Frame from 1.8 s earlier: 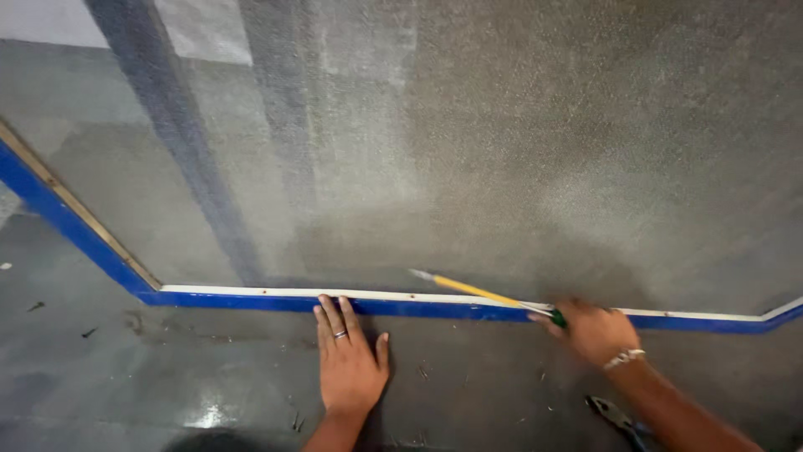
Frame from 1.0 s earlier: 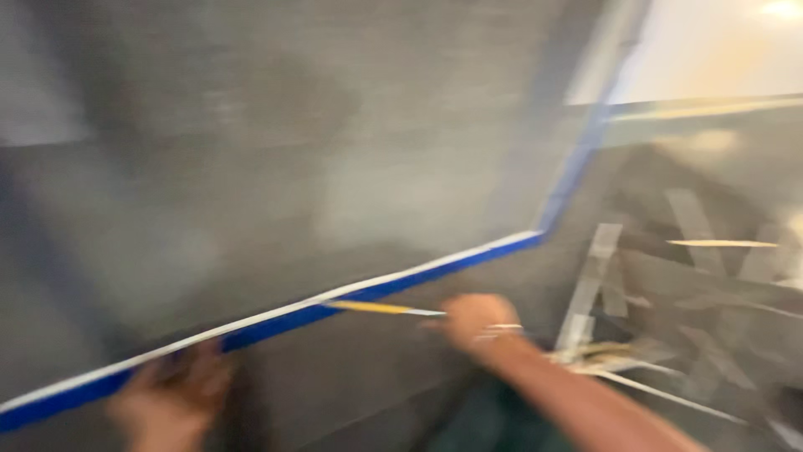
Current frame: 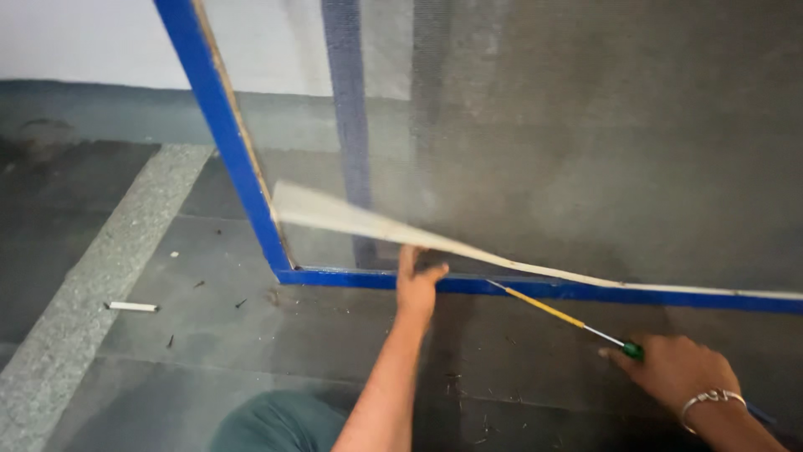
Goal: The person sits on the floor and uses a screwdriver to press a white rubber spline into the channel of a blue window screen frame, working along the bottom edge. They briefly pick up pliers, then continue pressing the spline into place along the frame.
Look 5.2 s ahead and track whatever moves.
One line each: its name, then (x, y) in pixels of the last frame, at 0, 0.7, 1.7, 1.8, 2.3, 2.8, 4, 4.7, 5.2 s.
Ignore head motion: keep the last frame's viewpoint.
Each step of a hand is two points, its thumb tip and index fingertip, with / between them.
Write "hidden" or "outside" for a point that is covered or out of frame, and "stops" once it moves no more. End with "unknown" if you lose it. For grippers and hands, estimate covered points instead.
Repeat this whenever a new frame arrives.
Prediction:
green-handled screwdriver with yellow shaft: (575, 323) (670, 395) outside (795, 363) (756, 353) (751, 356) (735, 348) (732, 345) (720, 346)
long white spline strip: (483, 256) (481, 235) (582, 266) (546, 267) (496, 246) (549, 182) (507, 197) outside outside
left hand: (440, 262)/(420, 235) (491, 262)/(492, 247) (631, 266)/(619, 241) (575, 282)/(555, 275) (489, 245)/(477, 237) (662, 233)/(650, 240) (575, 255)/(559, 238) (716, 289)/(715, 252) (713, 315)/(703, 306)
right hand: (602, 353)/(629, 359) (700, 430)/(681, 428) (786, 372)/(780, 366) (778, 367)/(768, 362) (741, 353)/(732, 351) (736, 356)/(728, 352) (718, 348)/(709, 343) (711, 348)/(702, 343) (701, 348)/(691, 343)

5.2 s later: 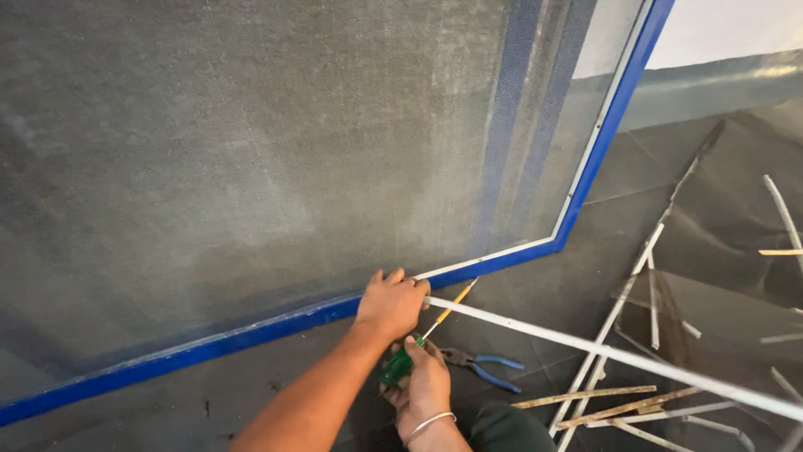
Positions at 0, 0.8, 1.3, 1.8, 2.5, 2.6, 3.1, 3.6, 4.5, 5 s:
green-handled screwdriver with yellow shaft: (429, 331) (425, 333) (428, 340) (395, 351) (147, 363) (122, 371) (105, 375) (117, 369) (121, 366) (123, 366)
long white spline strip: (609, 353) (108, 423) (119, 406) stops
blue-framed mesh window screen: (270, 151) (270, 151) (242, 159) (101, 185) (104, 204) (107, 209) (148, 233) (157, 240) stops
left hand: (423, 303)/(418, 295) (286, 368)/(275, 375) (251, 340)/(243, 320) (111, 381)/(75, 359) (57, 368)/(72, 375) (22, 372)/(41, 378) outside/(7, 393) outside/(21, 386) outside/(38, 380) (1, 374)/(38, 391)
right hand: (411, 341)/(411, 336) (404, 342)/(406, 337) (410, 348)/(411, 346) (380, 359)/(377, 365) (369, 309)/(385, 303) (417, 278)/(443, 263) (430, 276)/(461, 267) (436, 279)/(466, 269) stops

